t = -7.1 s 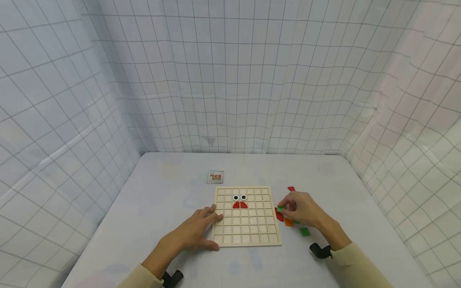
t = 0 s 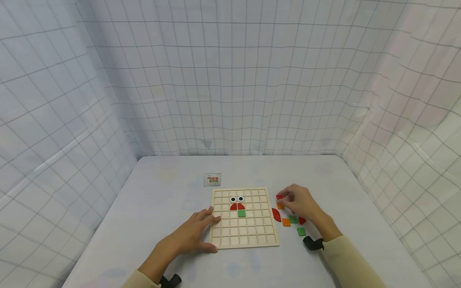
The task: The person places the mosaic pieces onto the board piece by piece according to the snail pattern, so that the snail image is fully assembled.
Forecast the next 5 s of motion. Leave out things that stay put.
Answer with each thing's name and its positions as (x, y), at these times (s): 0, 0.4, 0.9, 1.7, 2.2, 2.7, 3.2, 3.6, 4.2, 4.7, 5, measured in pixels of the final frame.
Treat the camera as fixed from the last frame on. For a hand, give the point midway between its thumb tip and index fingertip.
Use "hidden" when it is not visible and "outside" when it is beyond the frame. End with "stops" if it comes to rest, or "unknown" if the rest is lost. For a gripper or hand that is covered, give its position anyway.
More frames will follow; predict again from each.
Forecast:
red quarter-circle tile: (279, 197) (269, 203) (255, 212) (243, 222) stops
right hand: (271, 199) (261, 205) (248, 215) (236, 226) (235, 225) (235, 224) (235, 223) (237, 224) (254, 214) (267, 208) (272, 207)

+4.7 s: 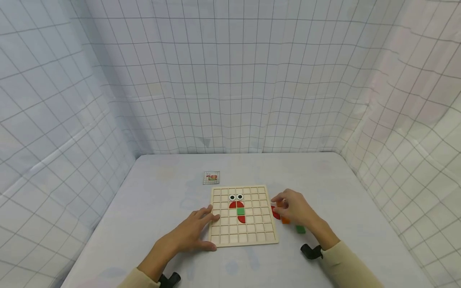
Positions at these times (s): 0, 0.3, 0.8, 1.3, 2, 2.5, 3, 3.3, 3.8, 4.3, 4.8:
green square tile: (292, 218) (292, 218) (292, 218) (292, 218) (292, 216) (289, 213) (276, 212) (267, 214) (253, 220) stops
right hand: (266, 207) (271, 205) (272, 204) (272, 206) (282, 217) (279, 215) (267, 214) (257, 217) (246, 222) stops

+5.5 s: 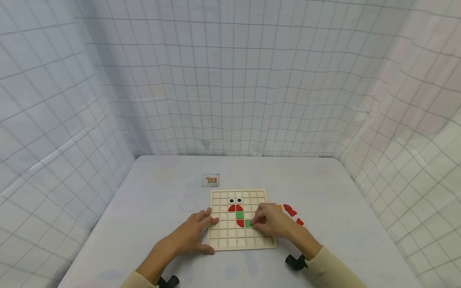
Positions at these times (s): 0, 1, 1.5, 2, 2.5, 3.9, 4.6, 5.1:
green square tile: (299, 234) (299, 234) (299, 234) (299, 235) (298, 236) (264, 227) (258, 224) (257, 223)
right hand: (245, 226) (281, 231) (289, 237) (290, 237) (287, 236) (256, 228) (252, 226) (251, 226)

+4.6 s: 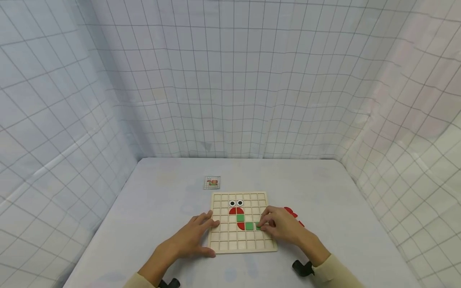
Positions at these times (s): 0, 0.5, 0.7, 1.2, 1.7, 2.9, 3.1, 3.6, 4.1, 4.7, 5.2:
right hand: (253, 228) (251, 228) (251, 228) (251, 228) (251, 228) (265, 218) (268, 218) (266, 218) (267, 218) (266, 216) (263, 217)

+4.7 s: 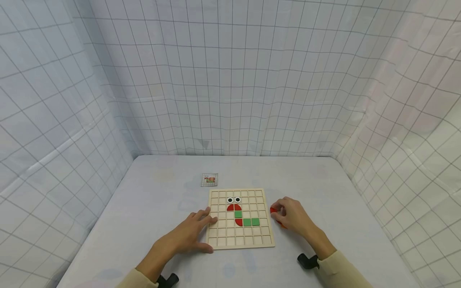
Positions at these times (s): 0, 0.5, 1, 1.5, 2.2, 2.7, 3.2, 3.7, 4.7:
red quarter-circle tile: (273, 210) (269, 210) (264, 216) (263, 216) (262, 221) stops
right hand: (264, 212) (260, 213) (256, 219) (254, 220) (254, 223) (255, 223) (256, 223) (259, 219) (275, 208)

